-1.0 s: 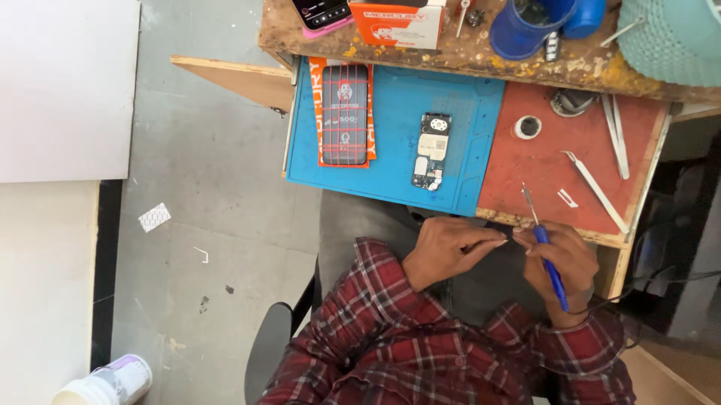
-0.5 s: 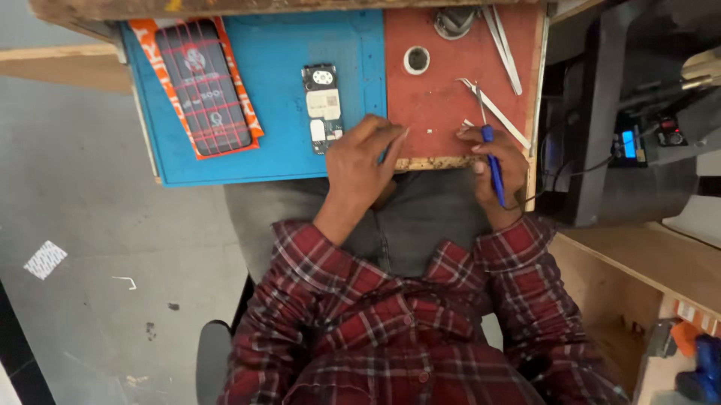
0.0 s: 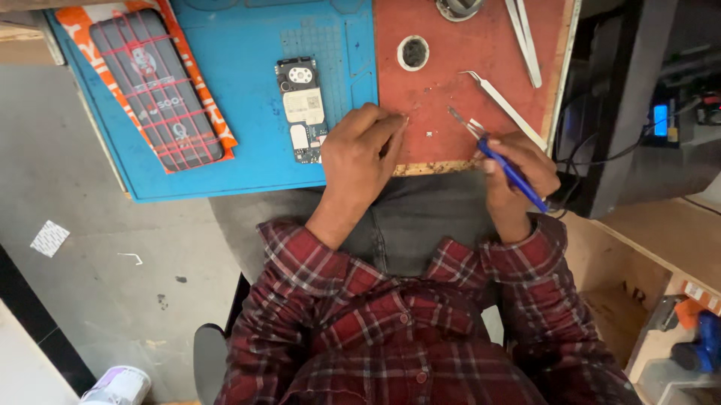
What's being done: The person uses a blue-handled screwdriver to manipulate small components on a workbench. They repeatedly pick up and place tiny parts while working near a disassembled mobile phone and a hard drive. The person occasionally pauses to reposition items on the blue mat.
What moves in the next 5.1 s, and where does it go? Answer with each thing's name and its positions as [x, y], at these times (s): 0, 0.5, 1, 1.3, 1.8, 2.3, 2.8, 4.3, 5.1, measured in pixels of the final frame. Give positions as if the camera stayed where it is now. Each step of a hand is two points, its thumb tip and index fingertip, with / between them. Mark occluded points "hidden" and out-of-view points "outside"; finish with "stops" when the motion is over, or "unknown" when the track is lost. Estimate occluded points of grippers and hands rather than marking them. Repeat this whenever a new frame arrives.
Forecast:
blue-handled soldering iron: [497, 159] [471, 158] [477, 152] [482, 148] [484, 143] [480, 144] [473, 156] [469, 156] [468, 154]
left hand: [405, 123]/[401, 120] [407, 117]/[399, 131] [407, 119]/[397, 134] [408, 121]/[399, 134] [408, 120]/[399, 137] [409, 122]/[398, 138] [407, 120]/[395, 142] [403, 129]/[399, 128] [401, 130]/[396, 129]
right hand: [490, 156]/[490, 139] [459, 147]/[473, 143] [466, 143]/[484, 144] [471, 140]/[488, 141] [475, 137]/[487, 137] [472, 137]/[485, 138] [465, 149]/[477, 146] [456, 153]/[470, 145] [458, 148]/[471, 144]

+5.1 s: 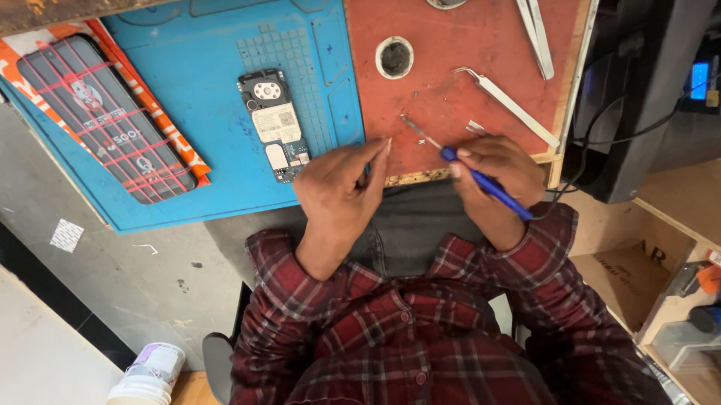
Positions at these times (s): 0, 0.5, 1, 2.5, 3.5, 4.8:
blue-handled soldering iron: [465, 165] [469, 169] [466, 166] [470, 167] [469, 169] outside
tiny electronic component: [390, 139] [395, 131] [394, 135] [393, 137] [390, 135] [345, 152]
left hand: [387, 145]/[381, 145] [394, 136]/[387, 147] [391, 143]/[388, 144] [391, 142]/[385, 150] [389, 140]/[380, 149] [346, 153]/[340, 153]
right hand: [454, 158]/[468, 154] [454, 164]/[468, 155] [452, 157]/[466, 153] [456, 162]/[471, 159] [457, 196]/[463, 170] outside

